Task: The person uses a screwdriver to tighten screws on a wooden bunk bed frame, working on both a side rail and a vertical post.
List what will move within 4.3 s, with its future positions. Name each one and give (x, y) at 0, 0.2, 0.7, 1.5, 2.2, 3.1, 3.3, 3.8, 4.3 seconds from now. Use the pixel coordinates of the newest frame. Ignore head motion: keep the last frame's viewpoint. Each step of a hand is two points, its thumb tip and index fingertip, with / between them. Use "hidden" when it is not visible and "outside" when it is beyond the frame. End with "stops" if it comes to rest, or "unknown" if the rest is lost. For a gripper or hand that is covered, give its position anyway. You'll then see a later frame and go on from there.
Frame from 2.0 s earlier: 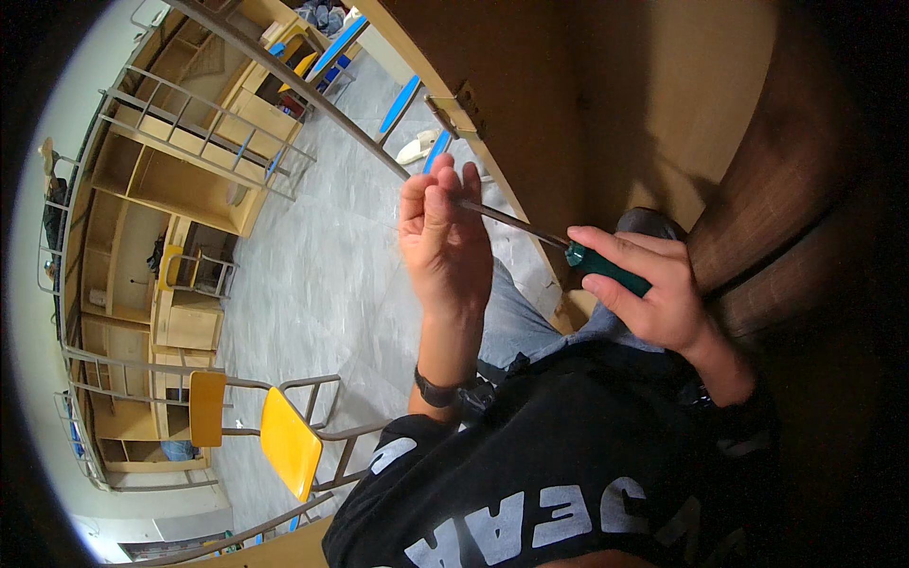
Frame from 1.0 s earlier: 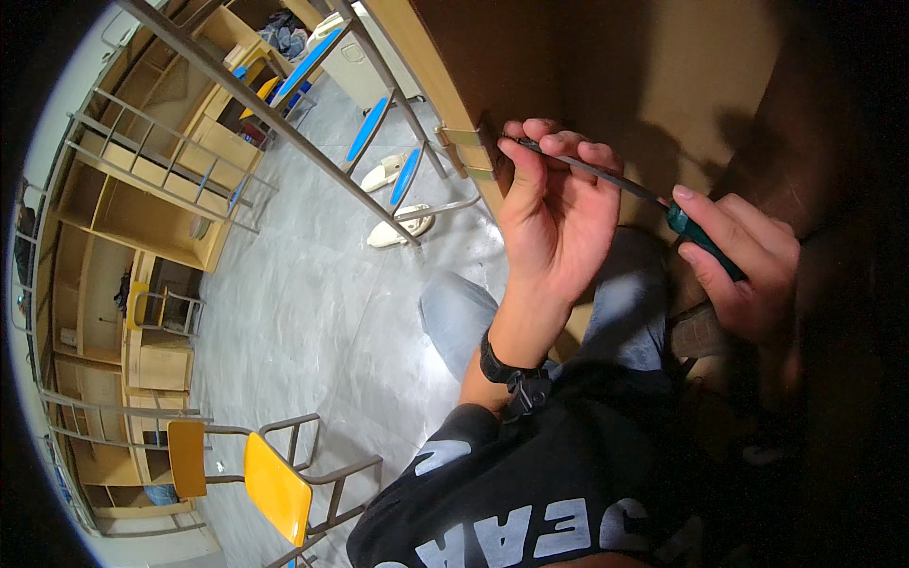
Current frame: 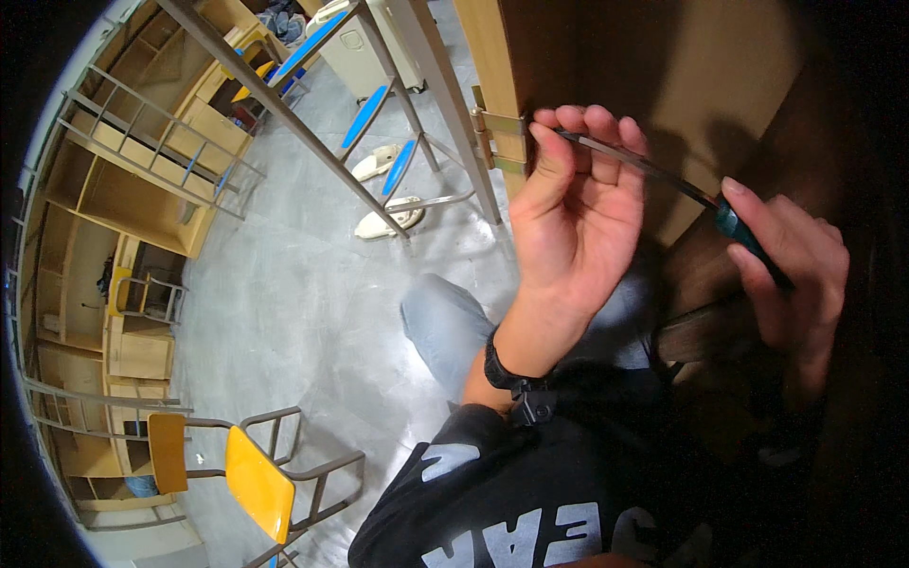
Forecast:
green-handled screwdriver: (710, 204) (705, 204) (714, 189) (698, 192) (721, 197) (701, 172) (728, 190) (709, 184) (700, 187)
left hand: (535, 135)/(541, 115) (511, 127)/(522, 109) (614, 153)/(613, 103) (656, 169)/(643, 137) (539, 128)/(545, 94) (499, 109)/(501, 95) (540, 120)/(546, 110) (528, 114)/(512, 92) (488, 104)/(488, 101)
right hand: (747, 250)/(734, 181) (746, 249)/(730, 177) (779, 204)/(722, 167) (794, 218)/(758, 204) (769, 239)/(743, 176) (754, 234)/(742, 147) (756, 243)/(743, 175) (762, 237)/(750, 189) (754, 274)/(751, 175)

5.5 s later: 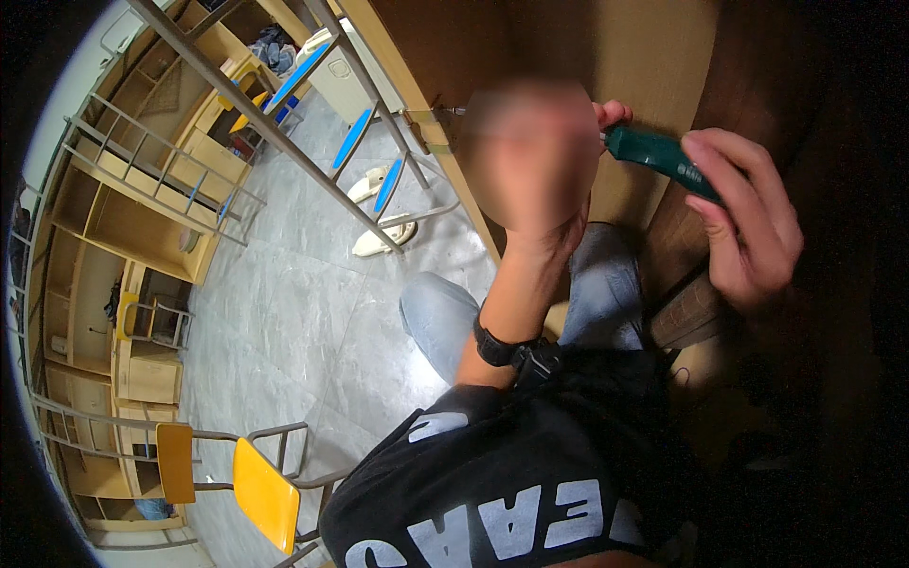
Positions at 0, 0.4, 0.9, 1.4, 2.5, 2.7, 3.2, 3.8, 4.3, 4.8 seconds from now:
wooden wardrobe door: (454, 71) (454, 71) (454, 71) (454, 71) (454, 71) (454, 71) (454, 71) (454, 71) (454, 71) (478, 134)
left hand: (550, 128)/(550, 100) (655, 169)/(632, 116) (665, 167)/(645, 111) (676, 168)/(650, 95) (656, 159)/(632, 97) (652, 166)/(633, 95) (647, 163)/(626, 99) (632, 156)/(617, 110) (513, 177)/(509, 164) (470, 119)/(409, 72)
right hand: (710, 180)/(696, 136) (704, 171)/(680, 149) (720, 151)/(684, 141) (718, 132)/(685, 166) (716, 181)/(715, 123) (714, 156)/(696, 126) (713, 176)/(698, 135) (678, 187)/(665, 131) (660, 189)/(638, 129) (670, 183)/(632, 115)

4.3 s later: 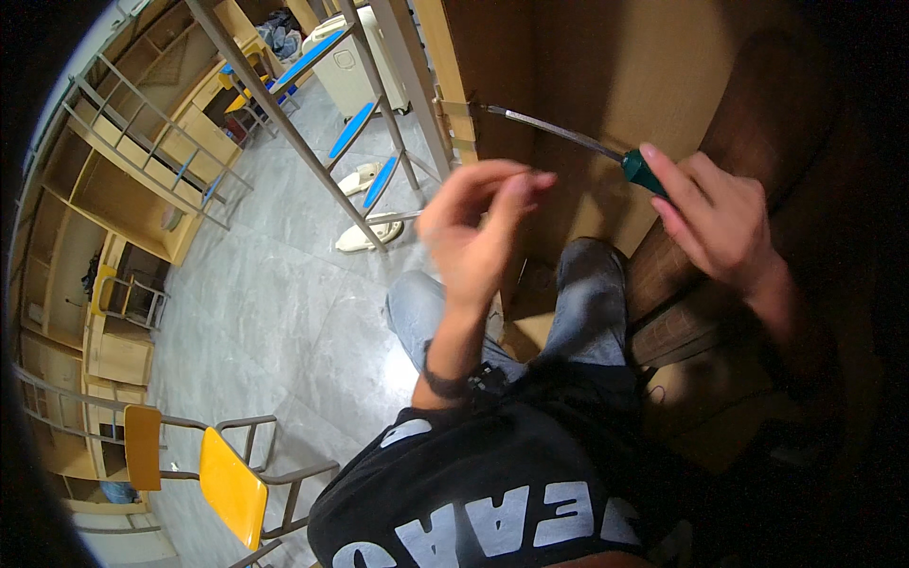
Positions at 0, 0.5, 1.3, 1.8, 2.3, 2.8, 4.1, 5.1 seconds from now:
green-handled screwdriver: (616, 158) (613, 159) (608, 154) (613, 155) (608, 146) (615, 140) (602, 175) (611, 146)
left hand: (522, 181)/(519, 168) (485, 120)/(429, 66) (468, 116)/(429, 76) (474, 121)/(433, 76) (470, 118)/(429, 78) (473, 119)/(428, 77) (478, 126)/(427, 78) (484, 138)/(430, 78)
right hand: (662, 205)/(648, 147) (672, 200)/(644, 133) (670, 193)/(635, 167) (683, 202)/(650, 174) (670, 199)/(641, 152) (667, 179)/(642, 109) (667, 219)/(641, 137) (669, 215)/(641, 178)

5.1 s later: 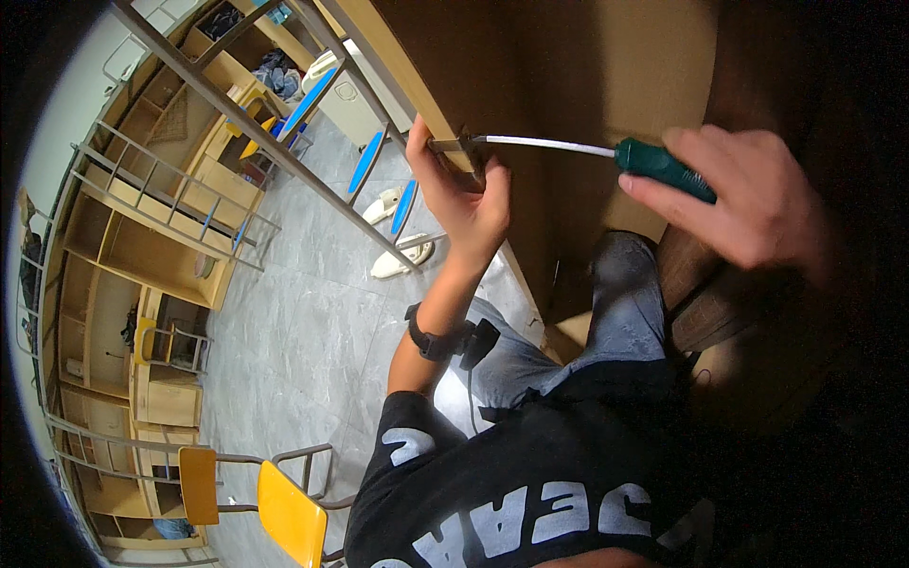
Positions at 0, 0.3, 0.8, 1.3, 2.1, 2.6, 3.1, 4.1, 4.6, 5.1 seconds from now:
green-handled screwdriver: (608, 152) (606, 163) (632, 157) (609, 147) (626, 190) (589, 161) (599, 155) (589, 144) (595, 165) (600, 146)
small metal screw: (473, 139) (472, 134) hidden hidden hidden (468, 148) (466, 141) (453, 143) (463, 141) (463, 142)
wooden wardrobe door: (507, 153) (512, 156) (527, 144) (481, 106) (445, 111) (445, 111) (503, 166) (491, 155) (494, 143) (489, 157)
brass hasp latch: (454, 152) (442, 151) (471, 131) (464, 139) (443, 167) (443, 167) (444, 152) (437, 157) (448, 154) (448, 155)
left hand: (489, 160)/(425, 112) (479, 156)/(416, 115) (483, 131)/(446, 96) (477, 139)/(438, 107) (590, 190)/(612, 162) (498, 158)/(392, 91) (476, 147)/(385, 75) (469, 153)/(386, 87) (471, 150)/(400, 79) (455, 174)/(440, 128)
right hand: (676, 210)/(641, 180) (688, 181)/(631, 159) (687, 183)/(657, 126) (677, 191)/(625, 157) (665, 222)/(647, 166) (659, 202)/(617, 174) (667, 201)/(632, 141) (648, 185)/(606, 123) (673, 213)/(623, 135) (670, 169)/(615, 115)

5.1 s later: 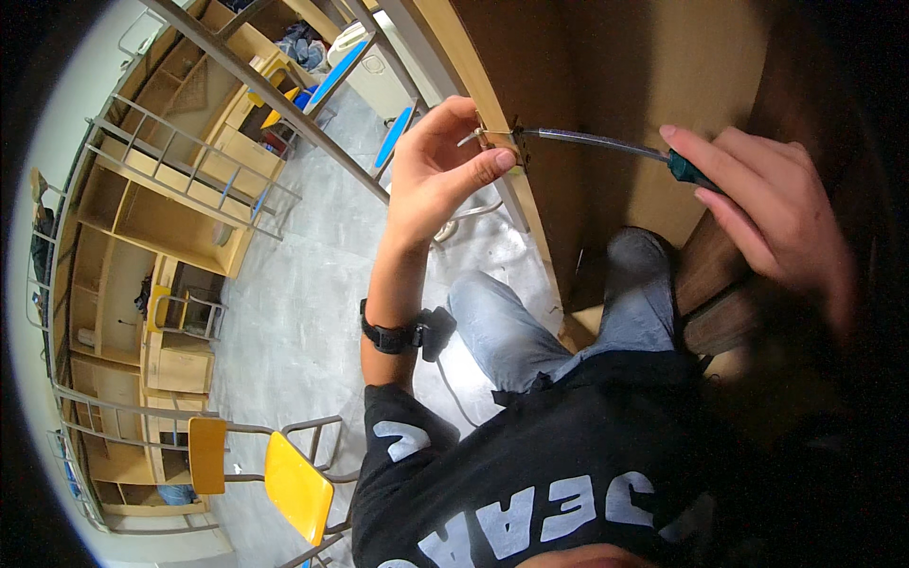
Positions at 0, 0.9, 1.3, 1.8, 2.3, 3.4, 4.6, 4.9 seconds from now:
green-handled screwdriver: (660, 156) (696, 249) (684, 246) (676, 254) (617, 269) hidden (412, 359) (390, 358)
wooden wardrobe door: (543, 149) (545, 156) (541, 154) (541, 154) (541, 154) (594, 73) (619, 99) (626, 103)
brass hasp latch: (500, 142) (501, 144) (493, 146) (507, 141) (521, 136) (521, 136) (521, 136) hidden
left hand: (507, 163)/(494, 112) (519, 171)/(482, 145) (484, 162)/(425, 97) (466, 197)/(477, 176) (490, 299)/(479, 259) (580, 210)/(565, 150) (578, 201)/(558, 182) (588, 192)/(572, 176)
right hand: (725, 191)/(681, 129) (722, 274)/(708, 223) (715, 270)/(699, 226) (710, 269)/(692, 227) (650, 289)/(626, 255) (498, 332)/(475, 323) (417, 364)/(424, 370) (393, 367)/(399, 375)

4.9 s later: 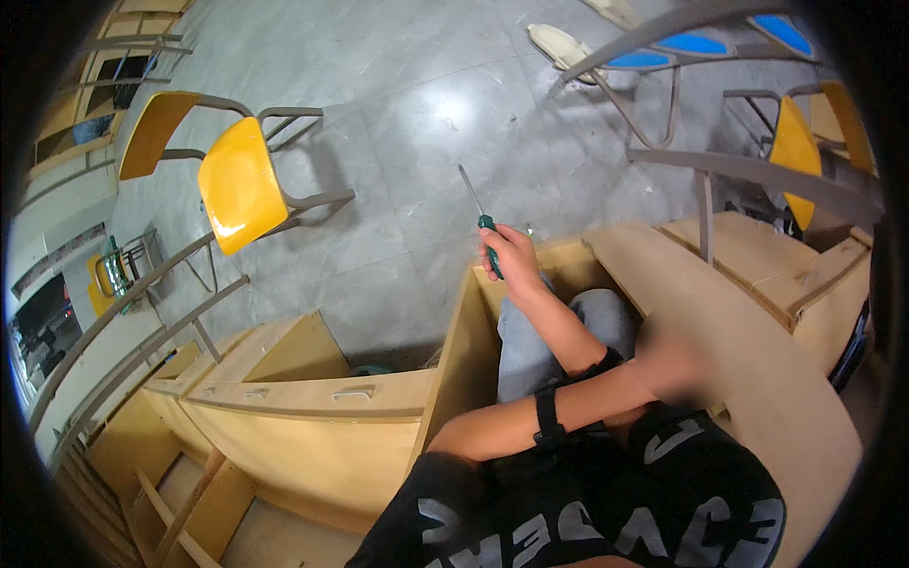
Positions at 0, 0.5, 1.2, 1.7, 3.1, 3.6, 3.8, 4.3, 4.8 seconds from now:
green-handled screwdriver: (484, 219) (471, 231) (615, 172) (606, 154) outside outside outside outside outside
wooden wardrobe door: (753, 355) (767, 265) (656, 256) hidden hidden hidden hidden hidden hidden
left hand: (694, 375)/(705, 355) (592, 250)/(586, 250) (469, 219)/(470, 218) (376, 200)/(385, 206) (243, 116)/(245, 128) outside (235, 83)/(235, 92) outside (201, 50)/(203, 56)
right hand: (482, 234)/(479, 241) (480, 237)/(484, 246) (614, 179)/(621, 192) (608, 166)/(620, 180) outside outside outside outside outside

